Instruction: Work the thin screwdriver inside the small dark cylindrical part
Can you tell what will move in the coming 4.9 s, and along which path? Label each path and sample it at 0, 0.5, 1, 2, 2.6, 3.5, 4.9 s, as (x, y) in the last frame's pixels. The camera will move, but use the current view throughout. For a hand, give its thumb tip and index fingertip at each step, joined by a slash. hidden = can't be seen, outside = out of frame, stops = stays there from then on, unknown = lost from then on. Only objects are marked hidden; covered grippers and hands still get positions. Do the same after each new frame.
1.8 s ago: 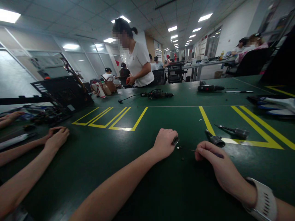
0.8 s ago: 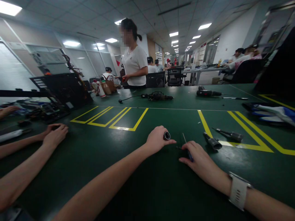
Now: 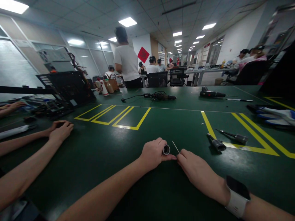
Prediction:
thin screwdriver with purple handle: (178, 150) (179, 165) (182, 167) (206, 158) (202, 161) (208, 157) (207, 158)
dark cylindrical metal part with shaft: (166, 149) (165, 146) (164, 146) (162, 146) (163, 145) (173, 151) (170, 155)
left hand: (177, 158)/(165, 149) (175, 152)/(165, 145) (174, 152)/(165, 145) (171, 150)/(164, 145) (173, 150)/(171, 142) (177, 158)/(180, 146) (173, 152)/(176, 147)
right hand: (183, 163)/(178, 165) (185, 180)/(178, 183) (186, 181)/(178, 183) (201, 151)/(199, 159) (196, 156)/(196, 164) (202, 158)/(196, 156) (199, 152)/(199, 160)

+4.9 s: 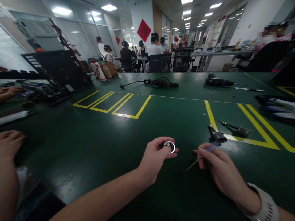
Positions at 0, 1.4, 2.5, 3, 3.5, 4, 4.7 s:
thin screwdriver with purple handle: (206, 153) (214, 180) (202, 156) (202, 159) (213, 160) (209, 184) (217, 176)
dark cylindrical metal part with shaft: (169, 147) (174, 158) (170, 153) (171, 153) (173, 155) (174, 160) (172, 151)
left hand: (172, 145)/(175, 140) (177, 160)/(179, 151) (172, 158)/(175, 145) (173, 158)/(171, 147) (174, 158)/(176, 149) (174, 161)/(178, 155) (177, 162)/(179, 146)
right hand: (199, 146)/(198, 153) (201, 179)/(195, 173) (195, 152)/(194, 158) (192, 155)/(192, 162) (204, 160)/(199, 158) (197, 183)/(190, 178) (201, 176)/(196, 171)

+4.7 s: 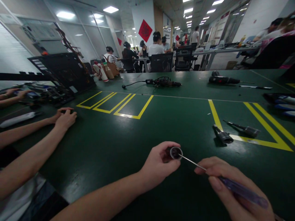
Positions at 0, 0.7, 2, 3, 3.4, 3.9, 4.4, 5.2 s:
thin screwdriver with purple handle: (224, 180) (216, 149) (208, 154) (202, 147) (203, 150) (200, 146) (207, 155) (198, 146)
dark cylindrical metal part with shaft: (175, 153) (181, 132) (181, 138) (181, 137) (180, 137) (180, 138) (182, 140) (180, 138)
left hand: (180, 164)/(182, 148) (193, 138)/(185, 132) (190, 140)/(184, 140) (191, 141)/(184, 139) (190, 142)/(184, 139) (190, 144)/(184, 141) (189, 145)/(185, 142) (190, 142)/(184, 140)
right hand: (207, 180)/(201, 175) (211, 145)/(202, 143) (203, 149)/(198, 151) (206, 144)/(202, 146) (204, 148)/(196, 149) (204, 146)/(196, 146) (199, 154)/(194, 152) (205, 142)/(198, 146)

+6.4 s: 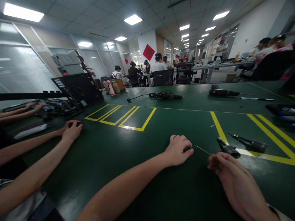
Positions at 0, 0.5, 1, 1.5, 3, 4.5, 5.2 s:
thin screwdriver with purple handle: (211, 155) (215, 155) (221, 170) (216, 181) (213, 176) (244, 157) (196, 182)
dark cylindrical metal part with shaft: (187, 149) (197, 144) (215, 140) hidden (216, 138) stops
dark cylindrical metal part with shaft: (230, 150) (230, 150) (230, 150) (233, 151) (172, 165) (170, 155) (170, 157)
left hand: (194, 151)/(191, 151) (202, 150)/(200, 146) (218, 143)/(220, 137) (241, 158)/(234, 146) (177, 173)/(182, 159) (166, 152)/(168, 145) (174, 163)/(173, 153)
right hand: (217, 154)/(214, 155) (217, 152)/(215, 152) (213, 170)/(208, 166) (208, 183)/(204, 180) (206, 176)/(202, 173) (236, 161)/(234, 153) (193, 190)/(187, 181)

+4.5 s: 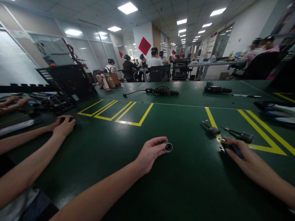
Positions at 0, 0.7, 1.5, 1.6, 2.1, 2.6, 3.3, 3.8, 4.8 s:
thin screwdriver with purple handle: (234, 147) (192, 170) (214, 166) (213, 166) (213, 168) (197, 176) (192, 180) (204, 184) (213, 171)
left hand: (164, 145)/(166, 138) (172, 154)/(171, 145) (170, 154)/(170, 143) (171, 154)/(170, 143) (170, 155)/(171, 142) (173, 156)/(173, 144) (172, 156)/(173, 148) (172, 156)/(173, 149) (175, 154)/(174, 142)
right hand: (227, 151)/(225, 144) (190, 177)/(184, 170) (200, 154)/(203, 174) (200, 155)/(203, 174) (200, 158)/(207, 180) (191, 177)/(186, 181) (187, 182)/(185, 188) (195, 179)/(196, 192) (198, 159)/(208, 182)

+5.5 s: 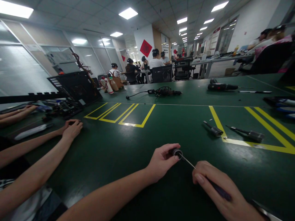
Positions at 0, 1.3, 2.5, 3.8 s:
thin screwdriver with purple handle: (208, 179) (204, 186) (213, 165) (202, 180)
dark cylindrical metal part with shaft: (177, 153) (175, 156) (173, 147) (175, 154)
left hand: (180, 159)/(181, 146) (176, 155)/(180, 146) (177, 152)/(175, 141) (176, 154)/(180, 147)
right hand: (197, 176)/(197, 187) (193, 182)/(194, 193) (199, 156)/(207, 177) (192, 179)/(192, 188)

